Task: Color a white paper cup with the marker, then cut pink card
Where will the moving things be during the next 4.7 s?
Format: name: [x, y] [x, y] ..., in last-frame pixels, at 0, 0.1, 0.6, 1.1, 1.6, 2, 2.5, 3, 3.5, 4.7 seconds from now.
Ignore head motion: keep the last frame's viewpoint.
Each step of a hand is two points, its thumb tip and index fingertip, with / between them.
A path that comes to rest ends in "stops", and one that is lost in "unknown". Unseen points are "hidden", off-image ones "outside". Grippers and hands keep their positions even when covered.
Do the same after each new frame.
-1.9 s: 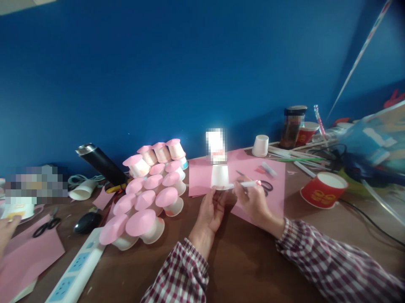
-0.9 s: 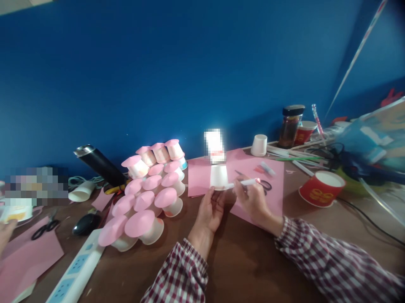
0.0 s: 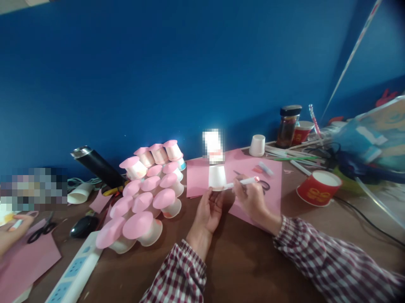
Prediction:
white paper cup: [218, 178] [218, 178] [216, 177] [225, 179] [228, 178] [216, 176] stops
white marker with pink end: [242, 183] [242, 183] [243, 182] [241, 178] [245, 179] [252, 179] [240, 187] stops
left hand: [211, 188]/[215, 186] [211, 188]/[215, 186] [211, 188]/[213, 186] [214, 187]/[216, 186] [225, 190]/[225, 192] [214, 188]/[213, 188] [214, 187]/[213, 189] [215, 188]/[215, 189] stops
right hand: [235, 179]/[234, 189] [235, 179]/[235, 189] [236, 179]/[235, 186] [232, 179]/[233, 170] [233, 178]/[238, 169] [243, 176]/[241, 167] [231, 185]/[230, 187] [231, 186]/[229, 186] [231, 185]/[230, 187] [234, 183]/[232, 186]

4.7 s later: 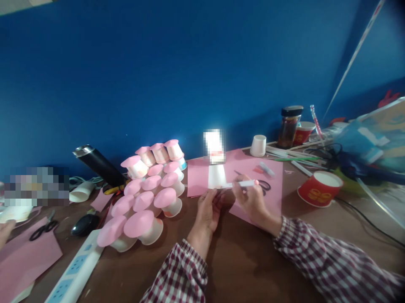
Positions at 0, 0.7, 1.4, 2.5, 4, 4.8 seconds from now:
right hand: [234, 183]/[233, 185] [236, 180]/[235, 184] [236, 180]/[235, 184] [238, 179]/[237, 183] [237, 178]/[237, 184] [234, 177]/[236, 169]

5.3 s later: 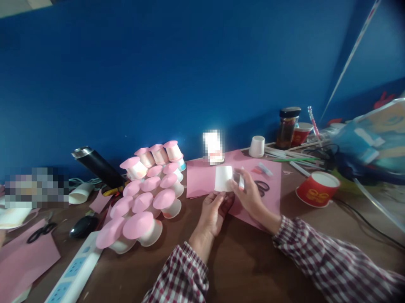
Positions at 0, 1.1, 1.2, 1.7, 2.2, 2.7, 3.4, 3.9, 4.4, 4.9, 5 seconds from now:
white paper cup: [224, 178] [214, 177] [214, 177] [216, 178] [216, 178] [217, 178] [217, 178] [216, 178] [220, 178] [227, 178] [228, 178]
white marker with pink end: [242, 181] [239, 187] [239, 187] [240, 185] [240, 185] [243, 183] [243, 182] [243, 182] [250, 178] stops
left hand: [225, 191]/[224, 191] [218, 189]/[217, 190] [218, 189]/[217, 190] [218, 189]/[218, 190] [218, 189]/[218, 190] [218, 190]/[218, 190] [216, 189]/[216, 190] [215, 190]/[215, 190] [213, 191]/[213, 192] [222, 190]/[223, 191] [225, 191]/[224, 192]
right hand: [231, 180]/[235, 170] [231, 186]/[230, 191] [231, 186]/[230, 191] [233, 184]/[231, 189] [233, 183]/[232, 190] [235, 180]/[234, 186] [236, 179]/[235, 187] [235, 179]/[235, 188] [241, 174]/[241, 168] [232, 179]/[239, 170] [232, 180]/[239, 170]

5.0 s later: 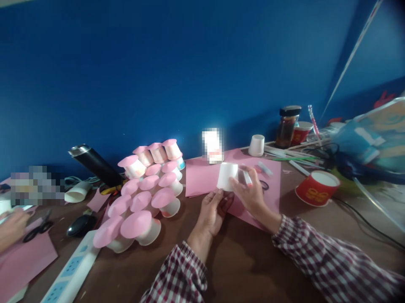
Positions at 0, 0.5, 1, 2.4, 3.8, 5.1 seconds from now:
white paper cup: [227, 177] [214, 176] stops
white marker with pink end: [247, 177] [243, 186] [242, 184] [242, 182] [242, 180] [252, 175]
left hand: [224, 190]/[224, 191] [214, 187]/[214, 188] [217, 187]/[217, 188] [218, 188]/[219, 189] [215, 187]/[216, 189] [210, 189]/[212, 189]
right hand: [232, 179]/[238, 169] [235, 184]/[230, 178] [232, 183]/[230, 188] [234, 181]/[232, 185] [235, 179]/[234, 184] [245, 172]/[241, 173]

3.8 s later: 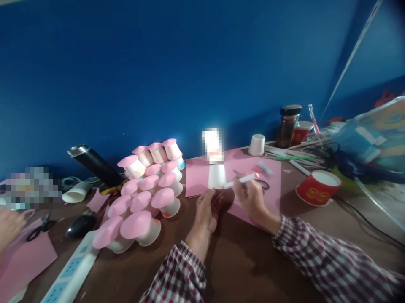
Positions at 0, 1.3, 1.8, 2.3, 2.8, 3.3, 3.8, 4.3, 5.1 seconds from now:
white marker with pink end: [242, 180] [253, 175] [244, 178] [244, 177] [242, 187] [240, 185] [239, 185] [241, 183] [242, 182]
right hand: [235, 179]/[234, 184] [246, 172]/[241, 172] [231, 178]/[229, 172] [231, 179]/[234, 170] [234, 184]/[229, 184] [232, 184]/[230, 190] [231, 183]/[229, 188] [233, 181]/[231, 188] [234, 179]/[233, 187]

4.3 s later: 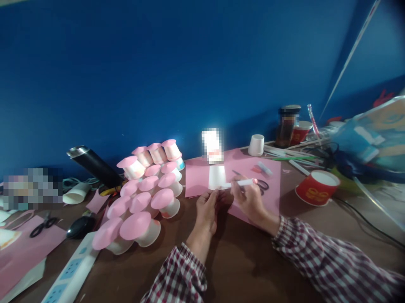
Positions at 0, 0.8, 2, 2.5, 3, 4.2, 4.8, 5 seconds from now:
white paper cup: [217, 177] [217, 178] [216, 177] [217, 177] [215, 176] [221, 176] [212, 186] [210, 187]
white marker with pink end: [240, 183] [241, 183] [241, 181] [243, 180] [247, 177] [241, 187] [247, 181] [245, 179]
left hand: [221, 188]/[221, 191] [219, 188]/[219, 191] [217, 188]/[217, 190] [217, 188]/[217, 191] [218, 189]/[219, 191] [220, 194]/[209, 180] [202, 182]/[209, 180] [198, 182]/[208, 181]
right hand: [233, 181]/[231, 188] [233, 180]/[232, 187] [235, 179]/[234, 188] [236, 178]/[235, 186] [239, 174]/[238, 169] [231, 194]/[230, 182] [239, 179]/[235, 173] [237, 179]/[232, 177]

